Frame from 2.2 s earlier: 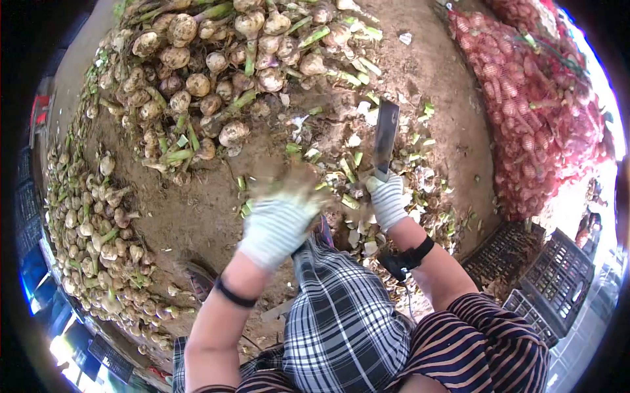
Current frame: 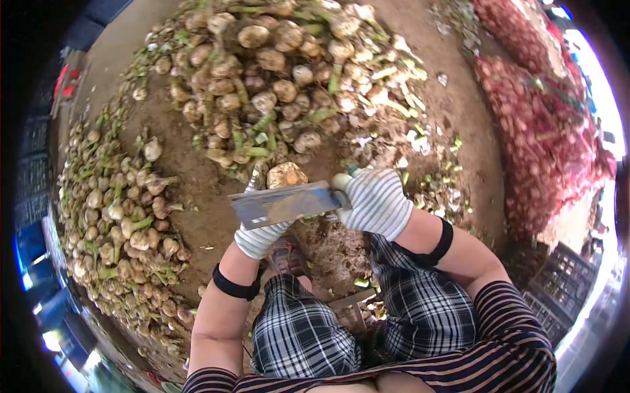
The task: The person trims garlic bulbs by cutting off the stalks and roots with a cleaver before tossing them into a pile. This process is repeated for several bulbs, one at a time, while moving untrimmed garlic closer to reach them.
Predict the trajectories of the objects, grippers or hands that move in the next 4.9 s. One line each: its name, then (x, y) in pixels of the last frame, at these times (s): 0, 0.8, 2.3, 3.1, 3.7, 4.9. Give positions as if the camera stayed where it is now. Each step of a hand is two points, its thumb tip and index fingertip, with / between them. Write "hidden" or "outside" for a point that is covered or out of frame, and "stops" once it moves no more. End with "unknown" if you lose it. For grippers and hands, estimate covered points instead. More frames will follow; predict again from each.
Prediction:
steel cleaver: (287, 203) (365, 154) (365, 160) (308, 211) (320, 151) (360, 149)
garlic bulb: (286, 178) (288, 176) (212, 234) (212, 234) (212, 234) hidden
garlic bulb: (307, 142) (307, 142) (297, 168) (294, 194) (257, 185) hidden
left hand: (257, 170)/(290, 167) (276, 169)/(300, 167) (292, 164)/(303, 149) (319, 224)/(308, 209) (245, 204)/(255, 168) (213, 265)/(208, 246)
right hand: (342, 197)/(345, 189) (387, 193)/(382, 188) (378, 180)/(377, 172) (347, 207)/(350, 197) (348, 192)/(351, 190) (375, 179)/(377, 173)

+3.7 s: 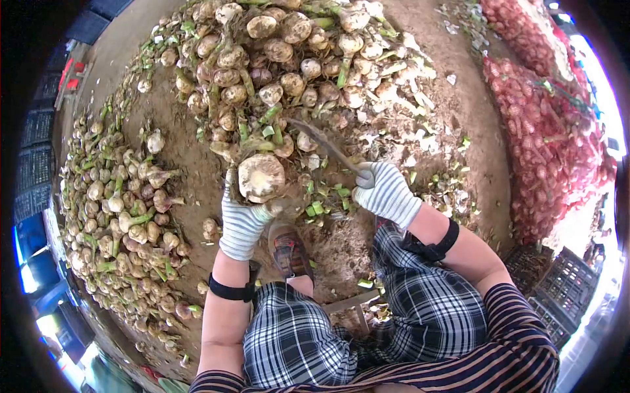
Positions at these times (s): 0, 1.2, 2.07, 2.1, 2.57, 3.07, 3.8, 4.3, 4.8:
steel cleaver: (327, 145) (367, 145) (352, 133) (354, 140) (287, 212) (349, 138) (363, 177) (402, 118) (328, 171)
garlic bulb: hidden hidden (273, 174) (269, 172) (296, 182) (268, 176) (233, 196) hidden hidden
garlic bulb: (307, 140) (307, 140) (307, 140) (307, 140) (307, 140) (307, 140) (307, 140) (297, 156) (285, 178)
left hand: (247, 197)/(259, 160) (213, 261)/(209, 241) (275, 168)/(277, 161) (279, 173)/(280, 163) (288, 194)/(305, 177) (291, 189)/(259, 156) (253, 202)/(240, 183) (303, 141)/(313, 127) (295, 178)/(303, 165)
right hand: (355, 188)/(358, 187) (382, 177)/(384, 170) (368, 173)/(367, 164) (365, 173)/(365, 166) (345, 200)/(347, 192) (367, 176)/(368, 169) (381, 193)/(379, 189) (389, 160)/(389, 158) (367, 181)/(371, 181)

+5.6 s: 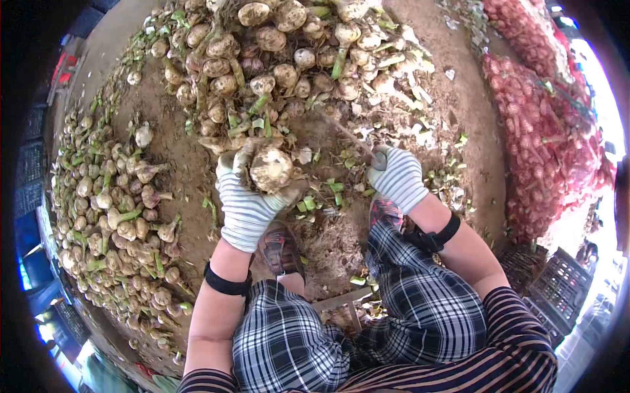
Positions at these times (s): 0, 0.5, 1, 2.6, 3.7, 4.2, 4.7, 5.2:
steel cleaver: (351, 138) (304, 135) (357, 133) (317, 128) (341, 113) (278, 183) (352, 131) (323, 110)
garlic bulb: (275, 138) (275, 138) (275, 138) (249, 173) hidden hidden hidden hidden
garlic bulb: hidden hidden hidden hidden (271, 117) (275, 155) (275, 169) (267, 144)
left hand: (299, 181)/(262, 144) (265, 191)/(261, 167) (177, 199)/(157, 165) (250, 170)/(254, 163) (237, 100)/(257, 102) (253, 140)/(284, 134) (269, 158)/(268, 140) (287, 148)/(286, 133)
right hand: (376, 164)/(376, 163) (336, 176)/(342, 177) (367, 171)/(365, 168) (333, 179)/(330, 175) (368, 145)/(368, 147) (336, 177)/(340, 166) (377, 160)/(379, 159) (334, 167)/(335, 162)

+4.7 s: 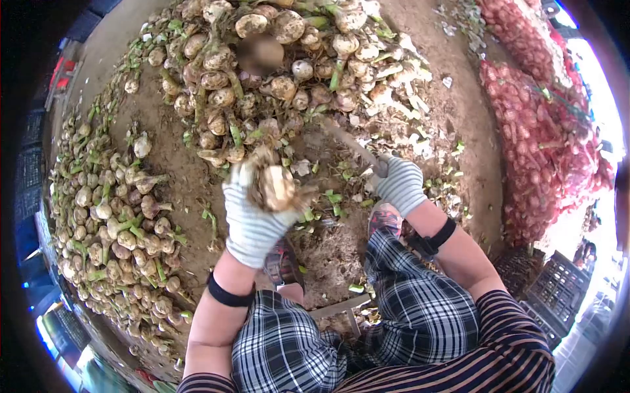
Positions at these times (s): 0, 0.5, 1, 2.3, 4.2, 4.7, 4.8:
steel cleaver: (350, 143) (322, 126) (361, 137) (279, 217) (350, 147) (353, 142) (357, 142)
garlic bulb: (276, 187) (267, 163) hidden hidden hidden hidden hidden
garlic bulb: hidden hidden hidden (286, 186) (148, 194) hidden hidden
left hand: (270, 176)/(268, 157) (287, 167)/(286, 152) (206, 217)/(195, 183) (265, 183)/(293, 174) (124, 192)/(128, 191) (207, 134)/(180, 123) (230, 137)/(200, 124)
right hand: (375, 173)/(377, 171) (333, 183)/(333, 178) (364, 178)/(362, 179) (335, 208)/(340, 197) (360, 175)/(358, 170) (356, 185)/(356, 177) (358, 186)/(359, 177)

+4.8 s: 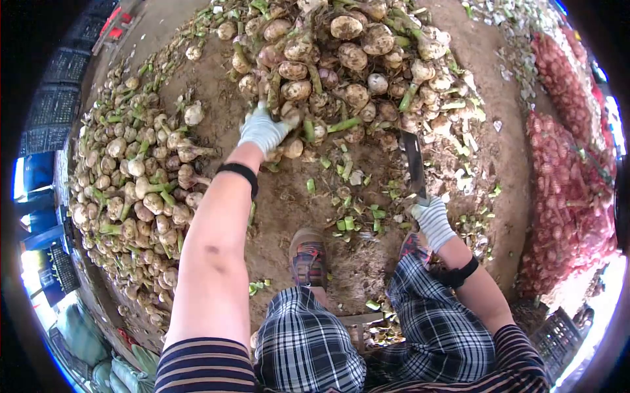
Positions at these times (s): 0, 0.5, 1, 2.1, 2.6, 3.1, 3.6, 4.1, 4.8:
steel cleaver: (414, 165) (366, 193) (339, 222) (370, 172) (399, 169) (353, 201) (349, 229) (390, 172) (364, 170)
garlic bulb: hidden (320, 176) (340, 191) (343, 210) hidden hidden hidden hidden hidden
garlic bulb: hidden hidden hidden (335, 182) (335, 182) (339, 182) (377, 208) (317, 179) (337, 216)
left hand: (295, 129)/(265, 108) (315, 187)/(312, 169) (313, 186)/(344, 183) (337, 198)/(346, 184) (246, 199)/(225, 161) (322, 176)/(337, 181) (354, 216)/(364, 202) (292, 175)/(313, 167) (331, 196)/(343, 185)
right hand: (407, 207)/(408, 198) (403, 213)/(404, 205) (393, 226)/(396, 217) (395, 212)/(394, 213) (409, 204)/(408, 204) (397, 218)/(398, 214) (398, 228)/(400, 220) (405, 217)/(407, 217) (394, 212)/(393, 207)

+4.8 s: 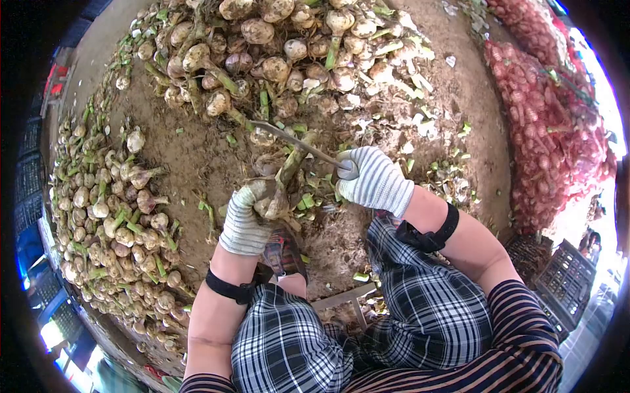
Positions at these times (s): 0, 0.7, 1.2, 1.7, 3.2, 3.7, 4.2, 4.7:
steel cleaver: (295, 143) (336, 135) (289, 164) (260, 216) (355, 144) (357, 122) (277, 208) (343, 117)
garlic bulb: (271, 201) (148, 190) (148, 190) (148, 190) hidden hidden hidden hidden
garlic bulb: hidden (247, 198) (254, 177) (270, 181) hidden hidden hidden hidden
garlic bulb: (262, 136) (262, 136) (262, 136) (262, 136) (262, 136) (275, 139) (288, 174) (248, 171)
left hand: (258, 182)/(275, 166) (260, 206)/(236, 186) (227, 187)/(264, 173) (262, 196)/(276, 177) (159, 240)/(156, 206) (279, 154)/(281, 117) (251, 164)/(291, 149) (247, 171)/(241, 151)
right hand: (340, 179)/(340, 173) (356, 173)/(360, 164) (332, 186)/(331, 180) (320, 200)/(324, 189) (368, 185)/(373, 178) (375, 154)/(368, 153) (341, 198)/(341, 185) (363, 161)/(358, 154)

